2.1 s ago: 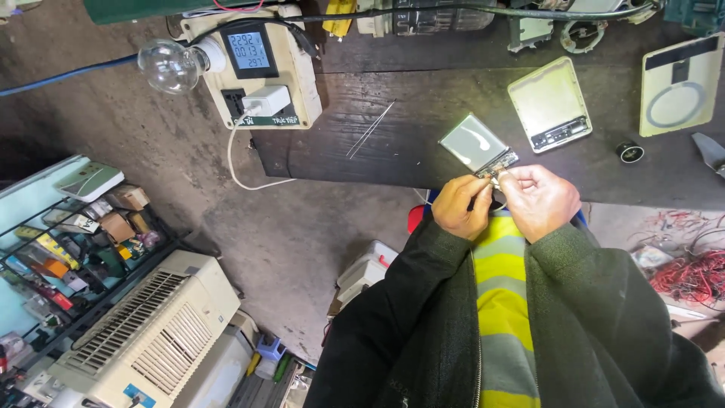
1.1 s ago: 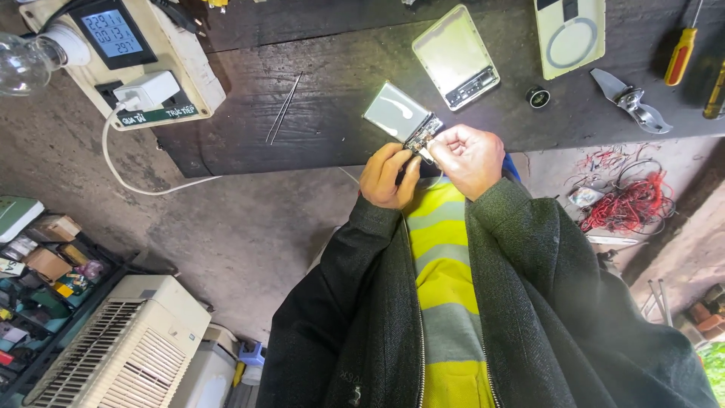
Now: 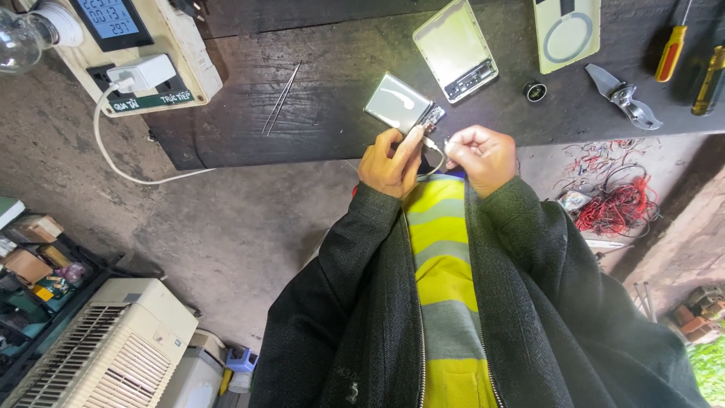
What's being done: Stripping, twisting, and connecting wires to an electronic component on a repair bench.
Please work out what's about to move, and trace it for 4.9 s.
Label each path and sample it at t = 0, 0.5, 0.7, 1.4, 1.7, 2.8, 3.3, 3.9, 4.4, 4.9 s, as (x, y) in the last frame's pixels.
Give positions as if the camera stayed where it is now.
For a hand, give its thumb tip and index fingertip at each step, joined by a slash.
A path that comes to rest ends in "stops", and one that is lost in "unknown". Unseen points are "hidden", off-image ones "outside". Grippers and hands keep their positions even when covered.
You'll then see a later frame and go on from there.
short thin wire piece: (447, 145) (478, 149) (476, 148) (486, 147) (505, 143) hidden hidden hidden hidden (620, 59)
silver battery with circuit board: (402, 107) (403, 105) (401, 104) (402, 106) (403, 104) (400, 105) (401, 106) (410, 93) stops
left hand: (417, 148)/(420, 129) (428, 163)/(432, 135) (430, 166)/(430, 135) (425, 166)/(423, 132) (429, 164)/(425, 131) (428, 161)/(423, 131) (421, 166)/(422, 133) stops
right hand: (448, 141)/(447, 142) (480, 141)/(479, 143) (479, 143)/(478, 143) (487, 141)/(485, 146) (510, 139)/(511, 143) (598, 96)/(592, 97) (623, 79)/(612, 70) (625, 64)/(609, 76) (622, 61)/(614, 64) (613, 69)/(620, 61)

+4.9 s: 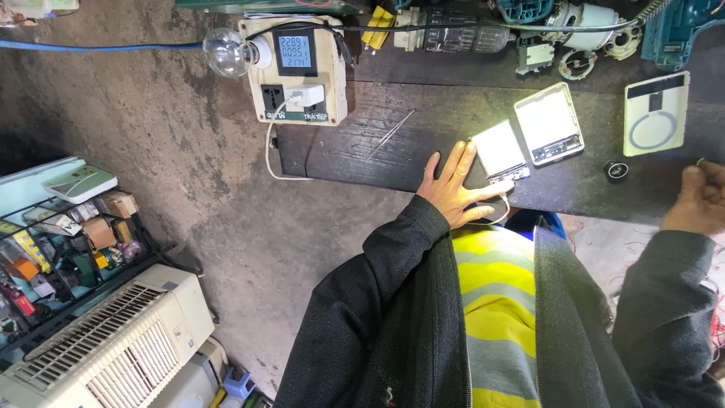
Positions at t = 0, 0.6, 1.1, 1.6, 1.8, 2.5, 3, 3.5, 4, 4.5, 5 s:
right hand: (694, 169)/(702, 163) (703, 162)/(709, 159) (706, 160)/(710, 154) (699, 170)/(720, 165) (693, 175)/(717, 168) (688, 193)/(696, 189) (678, 188)/(690, 186) (668, 182)/(680, 181) stops

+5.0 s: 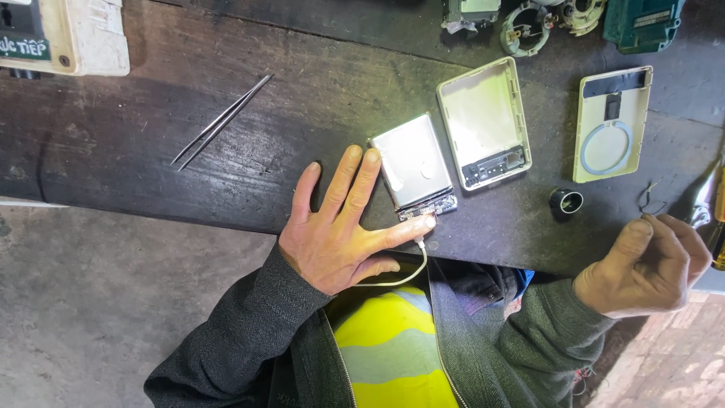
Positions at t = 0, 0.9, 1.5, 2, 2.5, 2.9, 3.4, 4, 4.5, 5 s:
left hand: (406, 270)/(430, 219) (415, 278)/(432, 222) (343, 210)/(347, 204) (347, 202)/(349, 192) (350, 205)/(353, 185) (349, 205)/(354, 179) (348, 202)/(351, 174) (349, 203)/(341, 174) (351, 205)/(351, 172) (351, 205)/(353, 174)

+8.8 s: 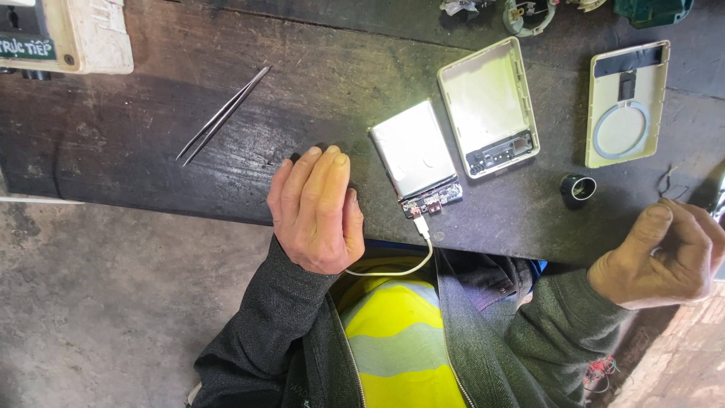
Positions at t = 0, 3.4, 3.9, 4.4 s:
left hand: (349, 193)/(342, 162) (268, 168)/(268, 164) (254, 176)/(257, 174) (273, 198)/(294, 200)
right hand: (664, 205)/(662, 204) (635, 192)/(638, 202) unknown

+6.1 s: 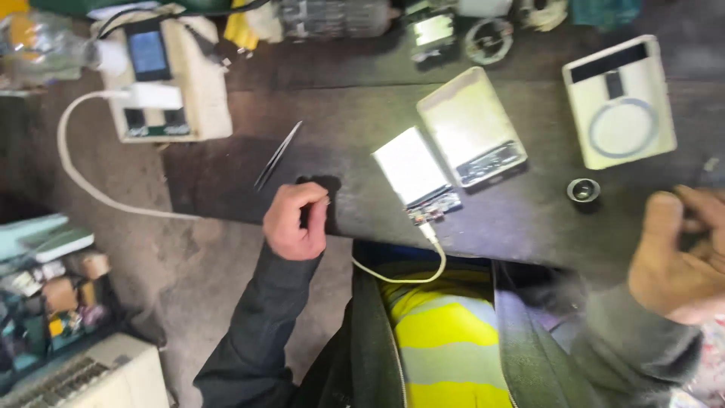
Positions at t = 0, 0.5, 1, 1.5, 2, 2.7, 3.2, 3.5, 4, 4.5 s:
metal tweezers: (279, 155) (279, 155) (279, 155) (279, 155) (279, 155) (279, 155) (500, 199) (679, 234) outside outside
short thin wire piece: (711, 168) (711, 168) (711, 168) (711, 168) (711, 168) (711, 168) (711, 168) (711, 168) (670, 213) (633, 254)
left hand: (316, 197)/(323, 198) (324, 207)/(324, 207) (337, 182)/(343, 196) (488, 96)/(521, 96) (535, 50)/(536, 57) (275, 169)/(256, 150) (392, 254)/(391, 239) (674, 282)/(685, 277) (722, 224)/outside (633, 309)/(650, 288)
right hand: (670, 196)/(675, 192) (670, 191)/(675, 192) (669, 184)/(681, 188) (674, 181)/(690, 182) (679, 179)/(696, 181) (687, 187)/(686, 185) outside outside outside outside

